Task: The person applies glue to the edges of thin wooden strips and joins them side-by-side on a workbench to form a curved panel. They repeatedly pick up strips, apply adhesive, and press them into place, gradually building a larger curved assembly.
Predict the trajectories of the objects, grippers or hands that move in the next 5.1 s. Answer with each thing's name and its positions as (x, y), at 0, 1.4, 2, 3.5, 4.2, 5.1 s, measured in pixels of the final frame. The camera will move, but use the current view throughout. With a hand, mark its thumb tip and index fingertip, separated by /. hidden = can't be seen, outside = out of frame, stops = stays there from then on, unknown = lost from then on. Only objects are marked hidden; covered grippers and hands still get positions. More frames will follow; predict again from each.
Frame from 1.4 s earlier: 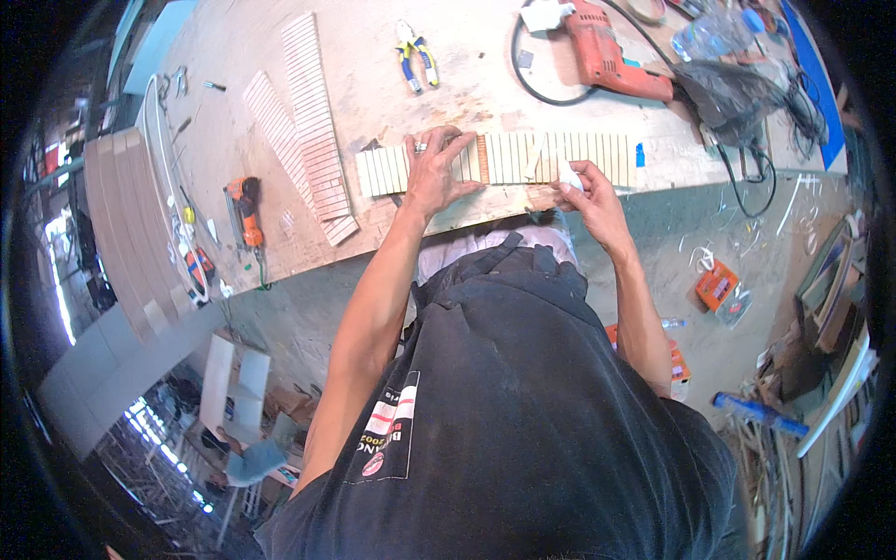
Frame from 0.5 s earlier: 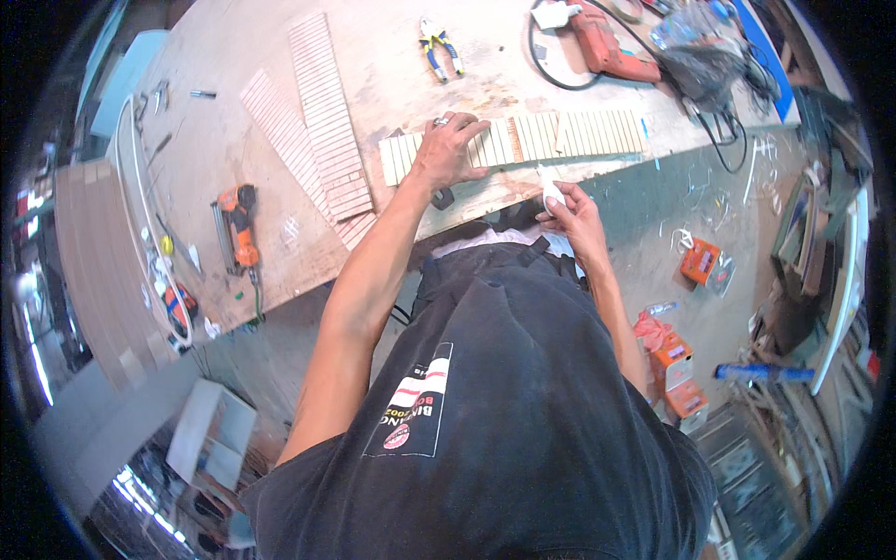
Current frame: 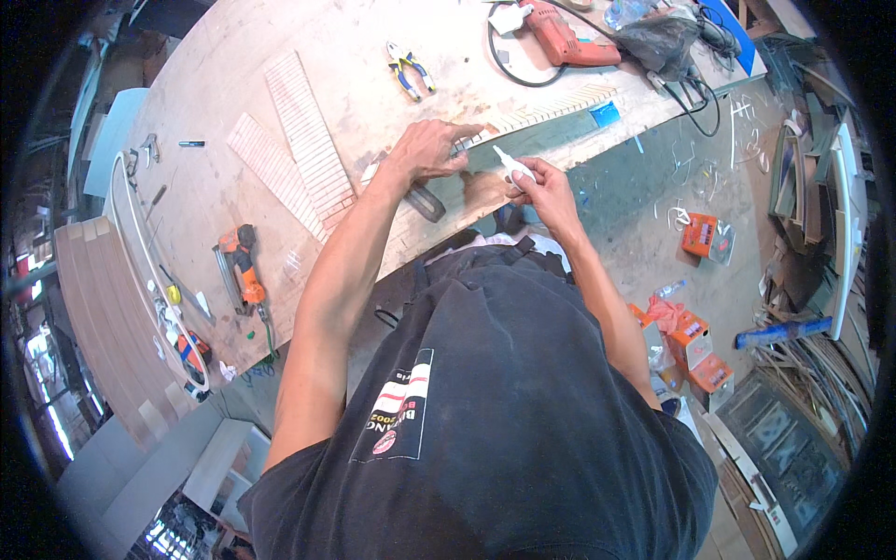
small white glue bottle: (515, 168) (502, 150) (502, 151) (483, 157) (502, 151) (565, 148)
left hand: (459, 158)/(478, 128) (462, 150)/(485, 124) (465, 150)/(482, 125) (453, 146)/(450, 134) (435, 154)/(444, 134) (380, 170)/(382, 156)
right hand: (515, 174)/(512, 166) (506, 152)/(503, 149) (502, 152)/(501, 148) (481, 157)/(479, 155) (505, 151)/(503, 146) (557, 143)/(563, 136)

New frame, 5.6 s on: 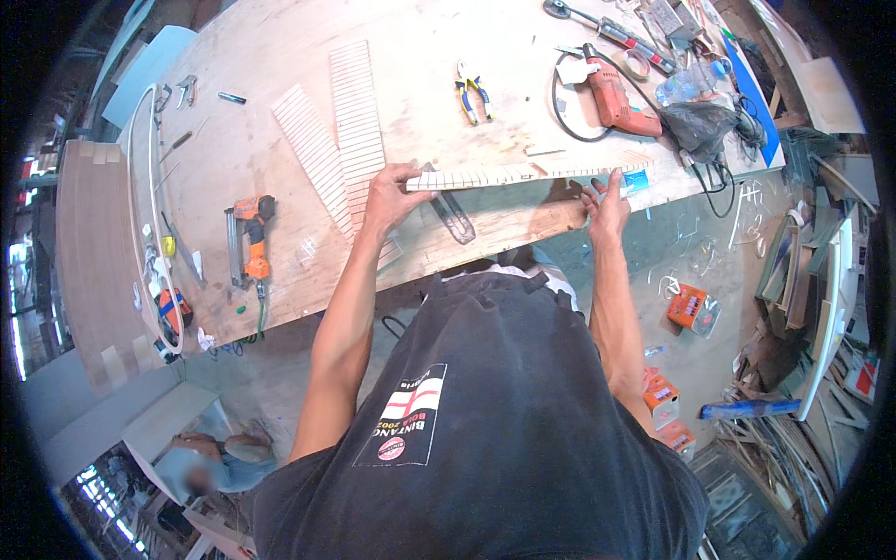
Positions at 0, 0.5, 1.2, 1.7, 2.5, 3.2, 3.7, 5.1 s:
small white glue bottle: (595, 200) (596, 207) (604, 209) (607, 224) (545, 182) (543, 178) (555, 181) (537, 177)
left hand: (433, 195)/(422, 173) (439, 204)/(422, 177) (513, 180)/(503, 169) (513, 168)/(509, 154) (507, 173)/(506, 165) (509, 173)/(507, 167) (508, 174)/(505, 164) (500, 173)/(497, 144)
right hand: (617, 169)/(608, 178) (599, 188)/(604, 189) (598, 189)/(603, 194) (586, 214)/(593, 222) (541, 188)/(542, 179) (538, 182)/(540, 175) (547, 183)/(548, 177) (530, 177)/(532, 174)

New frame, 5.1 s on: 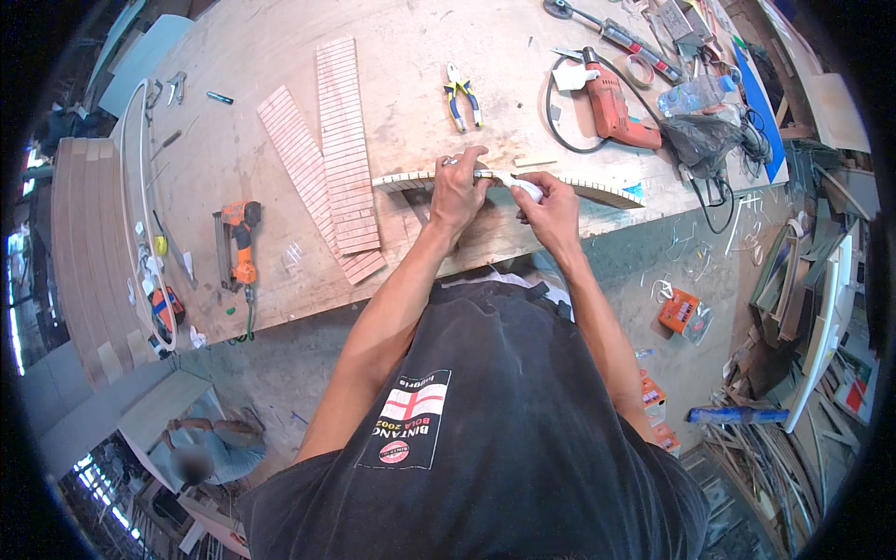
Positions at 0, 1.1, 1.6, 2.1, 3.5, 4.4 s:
long slatted wooden panel: (507, 178) (513, 178) (498, 176) (485, 203) (465, 189) (483, 193)
small white glue bottle: (524, 188) (601, 260) (543, 143) (527, 138) (630, 109) (558, 149)
small thin wooden strip: (536, 161) (536, 161) hidden hidden (595, 96) (533, 166)
left hand: (487, 180)/(485, 151) (493, 182)/(496, 146) (485, 182)/(491, 169) (475, 204)/(476, 189) (468, 198)/(464, 194) (498, 213)/(469, 213)
right hand: (516, 189)/(519, 184) (595, 255)/(604, 246) (544, 155)/(541, 144) (526, 152)/(526, 141) (603, 112)/(602, 113) (548, 169)/(542, 162)

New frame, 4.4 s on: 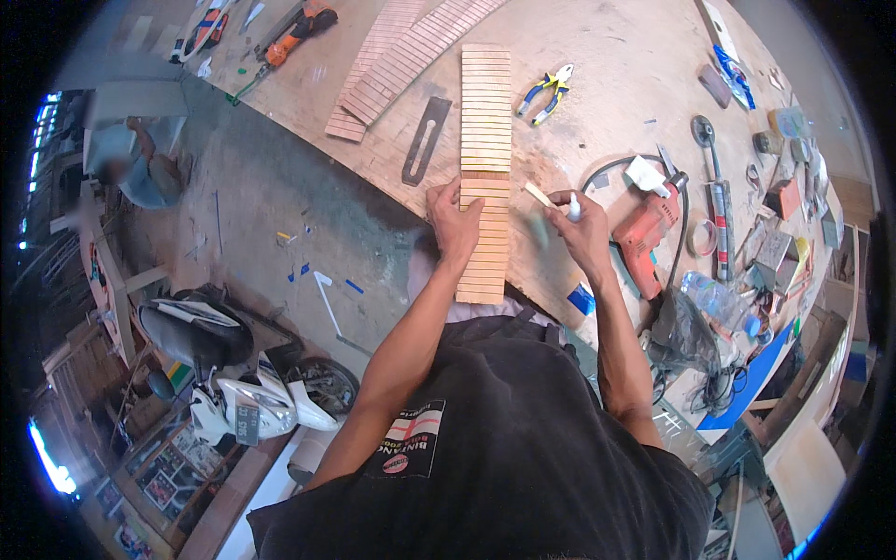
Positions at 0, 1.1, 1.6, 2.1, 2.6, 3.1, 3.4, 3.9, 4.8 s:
small white glue bottle: (574, 210) (520, 187) (499, 177) (534, 182) (573, 215) (564, 224) stops
small thin wooden strip: (540, 197) (416, 222) (407, 224) (411, 227) (428, 205) (424, 213) (439, 207) (456, 211) (484, 178)
left hand: (480, 202)/(460, 178) (414, 220)/(411, 210) (411, 219)/(405, 203) (410, 220)/(404, 204) (414, 204)/(405, 185) (407, 213)/(397, 202) (421, 206)/(414, 198) (434, 210)/(434, 204) (471, 189)/(460, 179)
right hand: (548, 213)/(552, 205) (522, 198)/(516, 179) (504, 184)/(497, 168) (536, 188)/(533, 172) (568, 220)/(574, 209) (562, 232)/(563, 214) (584, 245)/(591, 232) (488, 225)/(490, 211) (517, 188)/(518, 182)

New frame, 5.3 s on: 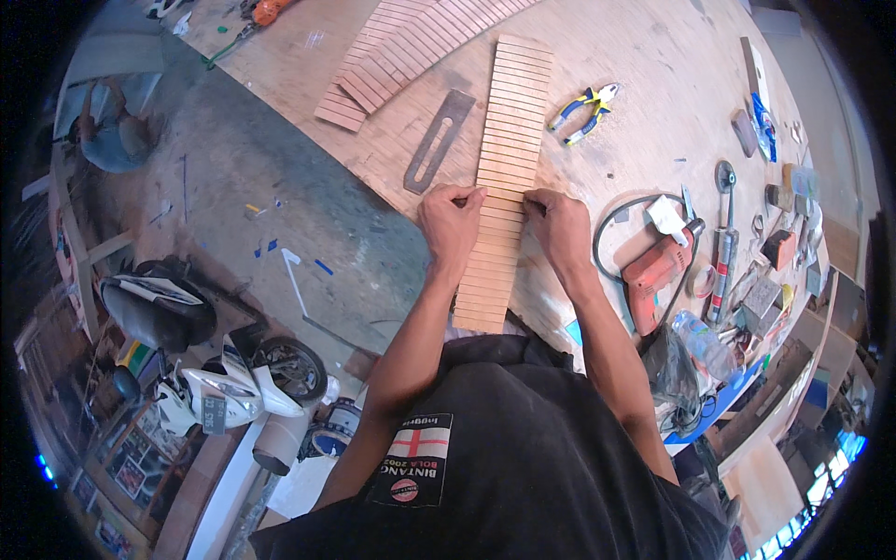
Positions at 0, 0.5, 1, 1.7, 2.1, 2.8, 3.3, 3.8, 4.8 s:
left hand: (483, 195)/(472, 191) (478, 196)/(466, 194) (474, 196)/(464, 196) (477, 196)/(468, 199) (474, 197)/(466, 199) (478, 195)/(468, 198) (487, 193)/(467, 193) (488, 197)/(467, 202) (487, 180)/(461, 163)
right hand: (531, 206)/(529, 197) (518, 221)/(533, 207) (520, 218)/(526, 208) (524, 210)/(526, 208) (526, 207)/(526, 207) (523, 199)/(527, 208) (520, 194)/(525, 205) (520, 195)/(525, 206) (511, 188)/(528, 193)

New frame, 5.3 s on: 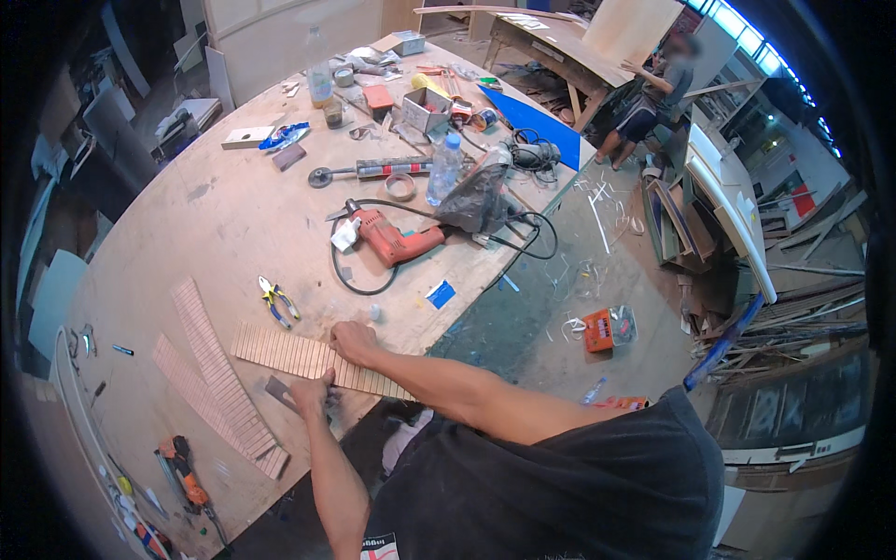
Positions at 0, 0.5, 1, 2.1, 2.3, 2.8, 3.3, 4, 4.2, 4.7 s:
left hand: (327, 374)/(320, 377) (333, 376)/(324, 381) (334, 372)/(331, 380) (327, 373)/(328, 379) (328, 372)/(329, 377) (331, 369)/(333, 374) (333, 374)/(332, 376) (314, 366)/(308, 376) (289, 370)/(283, 378) (482, 349)/(464, 349)
right hand: (332, 348)/(338, 343) (332, 364)/(336, 341) (334, 361)/(340, 339) (335, 358)/(344, 342) (336, 357)/(344, 342) (337, 356)/(347, 344) (341, 359)/(346, 341) (443, 396)/(431, 386) (535, 367)/(529, 354) (632, 361)/(635, 353)

